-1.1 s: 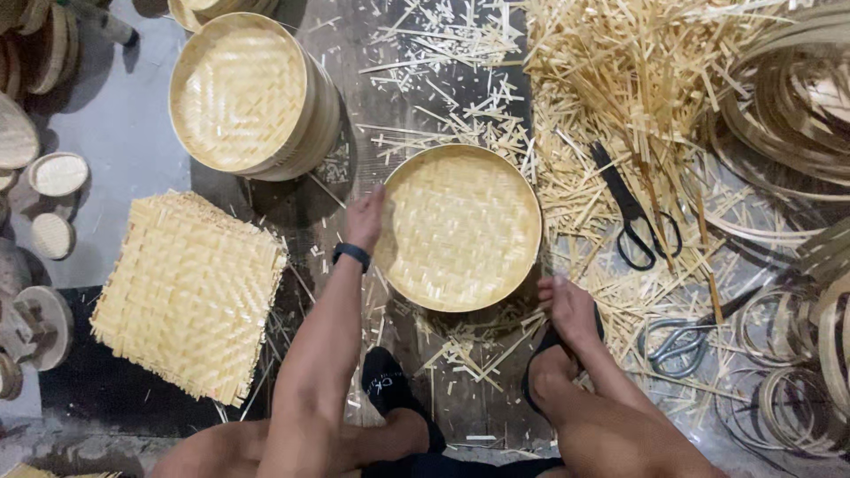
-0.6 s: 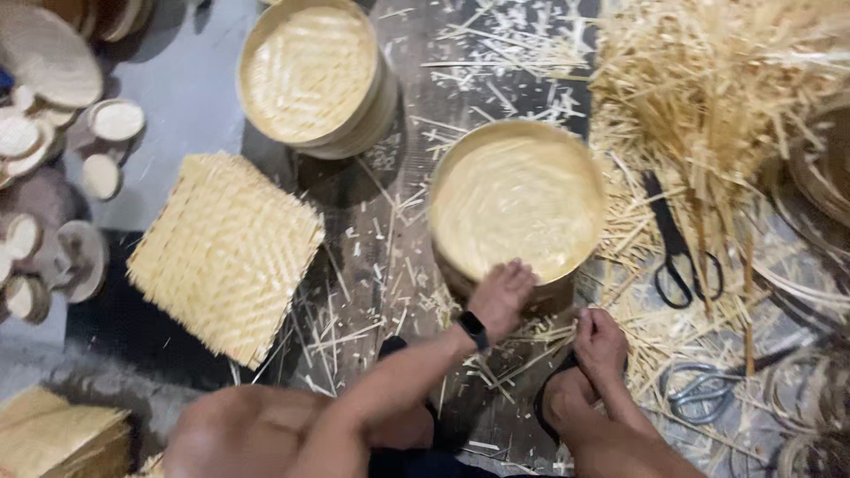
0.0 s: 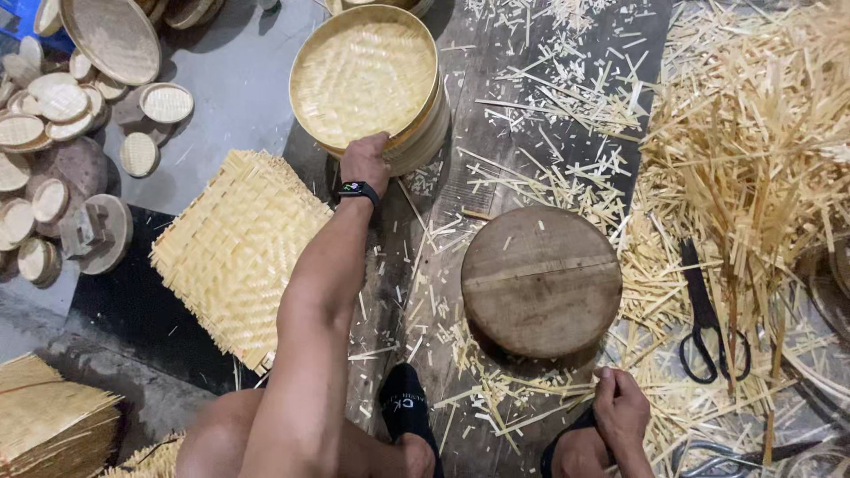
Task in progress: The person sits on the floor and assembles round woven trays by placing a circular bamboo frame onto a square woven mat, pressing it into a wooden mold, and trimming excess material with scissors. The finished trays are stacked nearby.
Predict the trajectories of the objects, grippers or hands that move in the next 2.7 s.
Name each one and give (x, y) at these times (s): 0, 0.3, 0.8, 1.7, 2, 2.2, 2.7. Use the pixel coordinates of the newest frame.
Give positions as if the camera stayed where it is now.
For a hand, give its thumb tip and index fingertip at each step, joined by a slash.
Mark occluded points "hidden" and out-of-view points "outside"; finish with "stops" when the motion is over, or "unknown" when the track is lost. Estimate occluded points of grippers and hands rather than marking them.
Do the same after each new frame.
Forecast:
round woven bamboo tray: (364, 77) (366, 81) (379, 124) stops
square woven bamboo mat: (243, 258) (243, 258) (258, 240) (335, 161) (552, 297) stops
left hand: (380, 158)/(388, 136) (381, 165)/(389, 142) (340, 287)/(285, 238) (392, 263)/(388, 235) (544, 392)/(551, 361) (483, 299)/(461, 279) (468, 286)/(457, 276)
right hand: (606, 372)/(602, 371) (608, 372)/(604, 373) (609, 373)/(606, 373) (618, 369)/(608, 370) (617, 341)/(618, 348) (614, 340)/(617, 341) (540, 333)/(559, 300)

